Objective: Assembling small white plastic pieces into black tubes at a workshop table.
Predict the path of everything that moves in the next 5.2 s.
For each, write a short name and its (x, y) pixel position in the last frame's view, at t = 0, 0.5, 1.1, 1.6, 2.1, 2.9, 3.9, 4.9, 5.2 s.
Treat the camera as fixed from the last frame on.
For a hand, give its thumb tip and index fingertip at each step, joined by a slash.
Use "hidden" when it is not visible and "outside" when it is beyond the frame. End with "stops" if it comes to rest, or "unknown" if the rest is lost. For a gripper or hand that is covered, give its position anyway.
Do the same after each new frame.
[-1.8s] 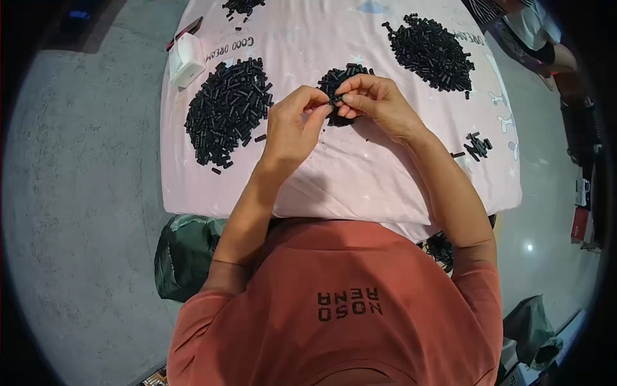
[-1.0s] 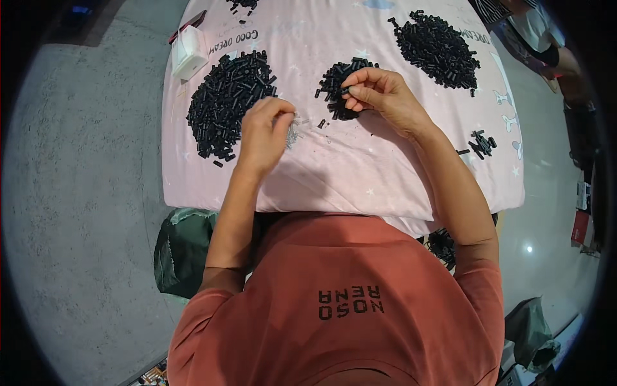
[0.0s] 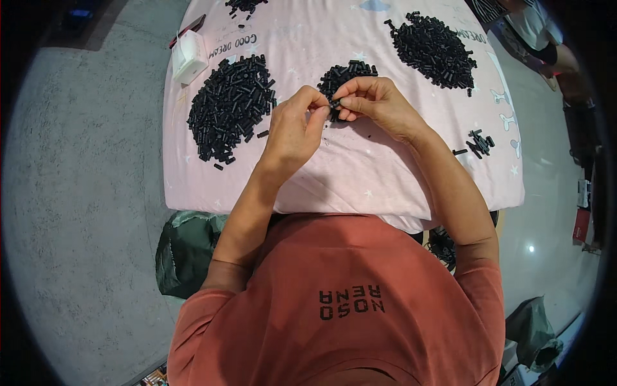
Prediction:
small black plastic insert: (320, 126) (320, 126) (320, 124) (329, 110) hidden hidden hidden hidden hidden
left hand: (323, 108)/(322, 108) (325, 109)/(322, 109) (314, 126)/(312, 122) (326, 115)/(324, 110) (322, 116)/(327, 113) (323, 118)/(329, 116) (321, 114)/(331, 109) (322, 109)/(321, 105) (321, 111)/(322, 108)

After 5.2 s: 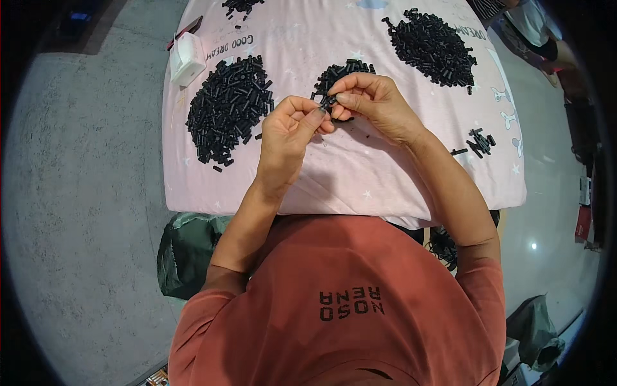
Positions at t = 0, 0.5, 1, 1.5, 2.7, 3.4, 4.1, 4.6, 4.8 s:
black plastic tube: (330, 99) (329, 104) (334, 105) (335, 104) (336, 111) (336, 118) (334, 120) (235, 94) hidden
left hand: (318, 112)/(319, 109) (321, 112)/(321, 113) (327, 113)/(326, 112) (329, 112)/(329, 107) (337, 127)/(335, 100) (341, 127)/(339, 105) (341, 128)/(335, 114) (238, 102)/(230, 90) (242, 99)/(236, 89)
right hand: (338, 95)/(329, 93) (337, 99)/(328, 98) (342, 99)/(332, 99) (343, 96)/(335, 98) (341, 105)/(336, 92) (339, 109)/(334, 93) (338, 120)/(333, 101) (366, 64)/(363, 62) (372, 61)/(368, 61)

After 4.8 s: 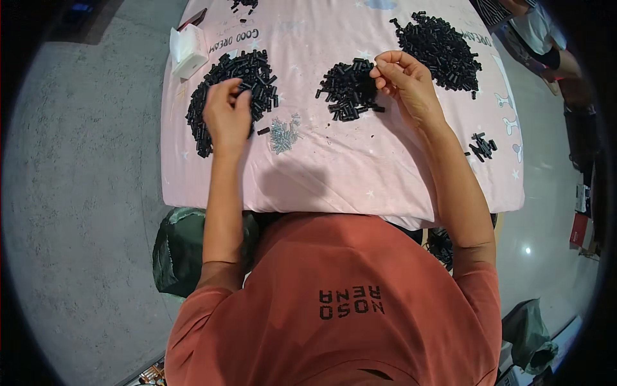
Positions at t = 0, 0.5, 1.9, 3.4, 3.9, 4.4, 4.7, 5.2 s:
black plastic tube: hidden hidden hidden hidden (351, 96) (344, 92) (344, 98) (357, 83)
left hand: (245, 93)/(240, 82) (324, 107)/(328, 100) (322, 120)/(322, 111) (327, 91)/(330, 80) (352, 100)/(352, 88) (346, 99)/(343, 85) (346, 104)/(342, 89) (282, 116)/(284, 113)
right hand: (380, 61)/(376, 61) (374, 66)/(368, 67) (372, 69)/(364, 68) (351, 103)/(347, 96) (396, 53)/(390, 51) (359, 87)/(356, 85) (353, 96)/(350, 91) (359, 79)/(352, 81)

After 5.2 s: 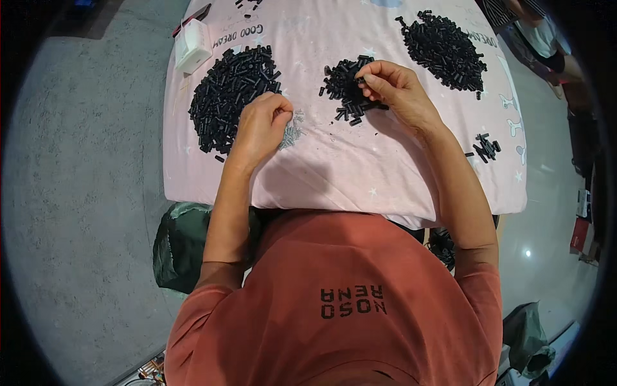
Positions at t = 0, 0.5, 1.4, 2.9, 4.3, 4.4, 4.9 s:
black plastic tube: (361, 80) (357, 83) (352, 87) (355, 84) (350, 101) (347, 102) (344, 105)
left hand: (285, 112)/(287, 109) (292, 110)/(294, 107) (299, 102)/(299, 99) (335, 118)/(331, 114) (338, 108)/(345, 107) (338, 109)/(342, 107) (337, 111)/(339, 98)
right hand: (363, 76)/(356, 78) (361, 79)/(353, 81) (356, 85)/(349, 85) (359, 79)/(353, 80) (349, 95)/(345, 100) (348, 96)/(343, 101) (347, 97)/(340, 102)

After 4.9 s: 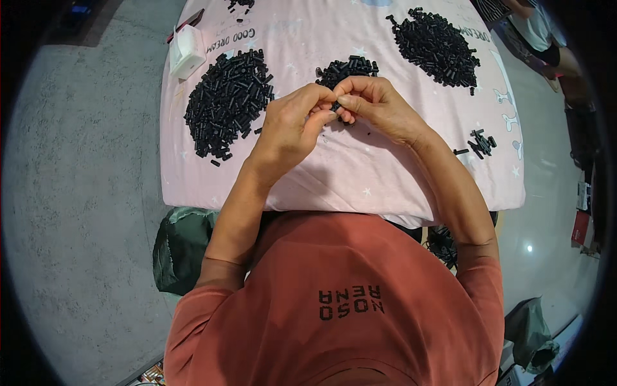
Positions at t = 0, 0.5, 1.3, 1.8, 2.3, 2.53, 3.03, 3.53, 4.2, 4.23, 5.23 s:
black plastic tube: (335, 106) (335, 104) (335, 110) (336, 112) (332, 107) (267, 81) hidden hidden hidden hidden hidden
black plastic tube: hidden hidden hidden hidden hidden (347, 122) (347, 122) (337, 115) (344, 88) (345, 85) (341, 102)
left hand: (329, 113)/(331, 99) (329, 114)/(332, 93) (335, 125)/(335, 98) (338, 123)/(340, 105) (334, 112)/(331, 98) (271, 94)/(265, 80) (337, 118)/(337, 113) (333, 119)/(331, 113) (321, 100)/(320, 91) (316, 97)/(315, 89) (335, 109)/(339, 97)
right hand: (338, 98)/(331, 104) (337, 98)/(328, 96) (336, 105)/(332, 91) (338, 108)/(332, 90) (338, 105)/(331, 87) (375, 57)/(369, 56) (375, 58)/(370, 56) (361, 68)/(358, 70) (348, 85)/(344, 83) (350, 82)/(345, 80) (345, 94)/(340, 91)

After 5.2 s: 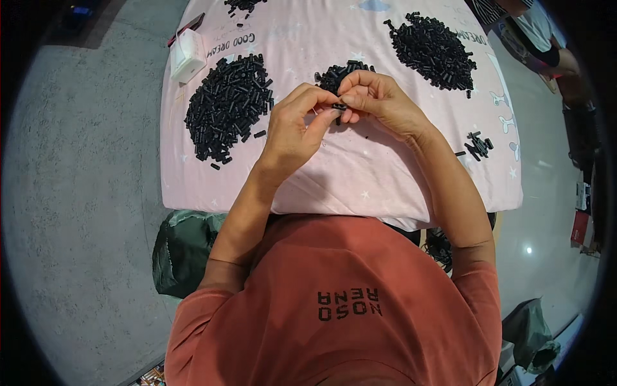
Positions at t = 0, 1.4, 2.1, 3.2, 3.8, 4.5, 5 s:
black plastic tube: (339, 106) (342, 92) (339, 96) (340, 92) (342, 91) (338, 95) (337, 98)
left hand: (334, 113)/(337, 101) (298, 111)/(295, 108) (302, 108)/(302, 108) (305, 93)/(304, 93) (311, 108)/(308, 99) (324, 105)/(322, 98) (327, 106)/(326, 102)

